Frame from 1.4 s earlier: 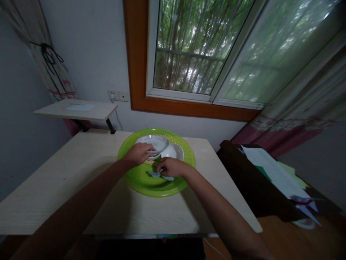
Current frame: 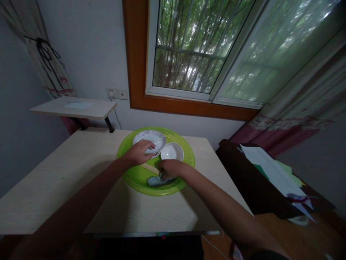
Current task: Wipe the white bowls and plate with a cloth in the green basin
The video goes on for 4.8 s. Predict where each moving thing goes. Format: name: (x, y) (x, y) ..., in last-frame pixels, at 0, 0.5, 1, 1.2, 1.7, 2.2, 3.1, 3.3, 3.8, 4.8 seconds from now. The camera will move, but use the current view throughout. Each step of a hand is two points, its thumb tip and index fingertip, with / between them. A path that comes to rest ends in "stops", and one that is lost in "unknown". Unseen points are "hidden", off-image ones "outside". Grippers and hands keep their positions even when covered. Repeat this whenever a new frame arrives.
gray-blue cloth: (159, 180) (159, 180) (161, 180) (162, 179) (171, 167) (164, 164) (157, 146) (155, 145) (160, 145) (179, 133)
pair of wooden chopsticks: (150, 168) (148, 170) (149, 172) (149, 169) (152, 144) (152, 133) hidden hidden (154, 137) (156, 136)
left hand: (152, 154)/(155, 150) (150, 147)/(152, 147) (150, 149)/(153, 149) (150, 147)/(153, 147) (130, 129)/(132, 129) (154, 136)/(155, 140) unknown
right hand: (164, 179)/(159, 171) (161, 177)/(163, 172) (164, 178)/(164, 175) (164, 174)/(162, 172) (167, 161)/(167, 159) (164, 148)/(163, 149) (163, 136)/(163, 138) (158, 144)/(156, 140) (165, 141)/(164, 137) (182, 132)/(184, 128)

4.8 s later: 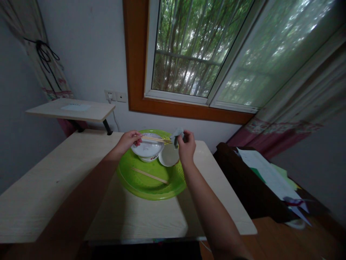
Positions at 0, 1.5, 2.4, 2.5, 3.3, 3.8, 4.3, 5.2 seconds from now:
gray-blue cloth: (177, 136) (156, 149) (151, 151) (152, 151) (150, 152) (154, 152) (158, 146) (160, 142)
pair of wooden chopsticks: (154, 139) (146, 139) (147, 142) (146, 142) (153, 153) (154, 150) (161, 137) (152, 139)
left hand: (144, 135)/(142, 138) (135, 130)/(133, 130) (139, 132)/(137, 132) (134, 130)/(131, 129) (145, 135)/(143, 135) (144, 136)/(143, 132) (151, 149)/(151, 150) (143, 140)/(146, 140)
right hand: (180, 135)/(182, 131) (159, 147)/(160, 143) (154, 149)/(154, 145) (156, 149)/(156, 145) (155, 150)/(155, 146) (154, 150)/(157, 144) (162, 140)/(168, 138) (164, 141)/(163, 136)

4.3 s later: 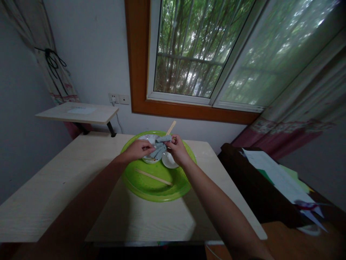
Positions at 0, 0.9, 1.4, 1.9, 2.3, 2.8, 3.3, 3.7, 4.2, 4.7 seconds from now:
gray-blue cloth: (161, 147) (163, 143) (158, 148) (160, 148) (160, 149) (161, 148) (160, 148) (161, 147) (158, 150) (170, 140)
pair of wooden chopsticks: (164, 139) (155, 140) (156, 142) (156, 142) (155, 140) (156, 141) (155, 142) (155, 141) (156, 143) (154, 140)
left hand: (154, 150)/(154, 152) (146, 141)/(149, 141) (146, 141)/(149, 141) (146, 139)/(148, 141) (145, 138)/(147, 139) (147, 140)/(148, 141) (146, 139)/(148, 140) (146, 139)/(148, 140) (149, 142)/(150, 143) (144, 139)/(146, 140)
right hand: (165, 142)/(171, 140) (167, 142)/(165, 137) (164, 147)/(162, 142) (166, 146)/(165, 142) (165, 145)/(163, 141) (167, 145)/(165, 141) (166, 145)/(164, 141) (168, 145)/(166, 140) (164, 146)/(162, 142) (174, 140)/(173, 136)

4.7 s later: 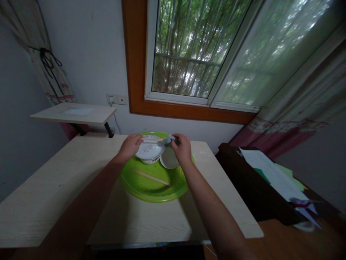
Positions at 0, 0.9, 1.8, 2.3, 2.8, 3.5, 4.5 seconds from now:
gray-blue cloth: (169, 140) (159, 148) (167, 140) (155, 150) (163, 152) (157, 147) (155, 146)
pair of wooden chopsticks: (152, 140) (153, 146) (154, 143) (153, 148) (164, 146) (166, 139) (165, 140)
left hand: (142, 140)/(144, 141) (147, 143)/(147, 146) (146, 143)/(146, 146) (150, 147)/(150, 150) (146, 140)/(146, 142) (151, 148)/(153, 149) (148, 146)/(151, 143)
right hand: (173, 141)/(171, 136) (162, 149)/(160, 144) (171, 140)/(170, 134) (157, 152)/(155, 147) (162, 145)/(163, 142) stops

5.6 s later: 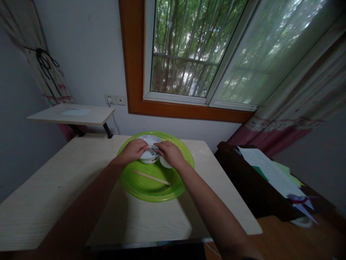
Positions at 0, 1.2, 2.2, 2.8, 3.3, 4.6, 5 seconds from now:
gray-blue cloth: (155, 149) (159, 149) (160, 149) (157, 150) (159, 149) (168, 137) (153, 153)
pair of wooden chopsticks: (152, 148) (153, 146) (151, 142) (152, 146) (147, 140) (155, 149) (151, 147)
left hand: (149, 148)/(148, 150) (147, 144)/(147, 145) (138, 136)/(139, 139) (143, 140)/(143, 143) (130, 132)/(131, 138) (141, 137)/(140, 142) (142, 138)/(141, 142)
right hand: (156, 151)/(153, 145) (160, 149)/(158, 146) (161, 149)/(160, 146) (158, 150)/(156, 147) (162, 147)/(160, 145) (169, 139)/(168, 134) (154, 151)/(152, 149)

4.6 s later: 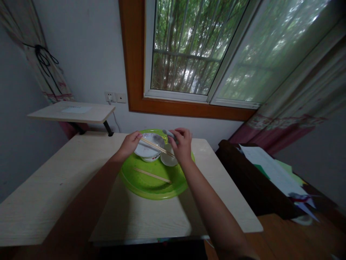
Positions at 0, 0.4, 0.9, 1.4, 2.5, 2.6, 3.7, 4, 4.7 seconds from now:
gray-blue cloth: (169, 135) (154, 151) (159, 147) (168, 138) (157, 143) (157, 143) (163, 139) (177, 131) (163, 138)
pair of wooden chopsticks: (156, 147) (152, 145) (149, 138) (152, 141) (165, 136) (165, 136) (165, 138) (158, 141) (165, 137)
left hand: (141, 135)/(140, 140) (143, 136)/(142, 140) (135, 131)/(136, 136) (137, 133)/(138, 137) (151, 147)/(149, 150) (152, 149)/(152, 150) (151, 150)/(149, 153) stops
right hand: (170, 137)/(169, 132) (155, 149)/(153, 147) (163, 144)/(162, 142) (173, 135)/(173, 134) (163, 140)/(169, 127) (162, 141)/(168, 128) (169, 136)/(173, 129) (184, 131)/(189, 128) (168, 136)/(175, 127)

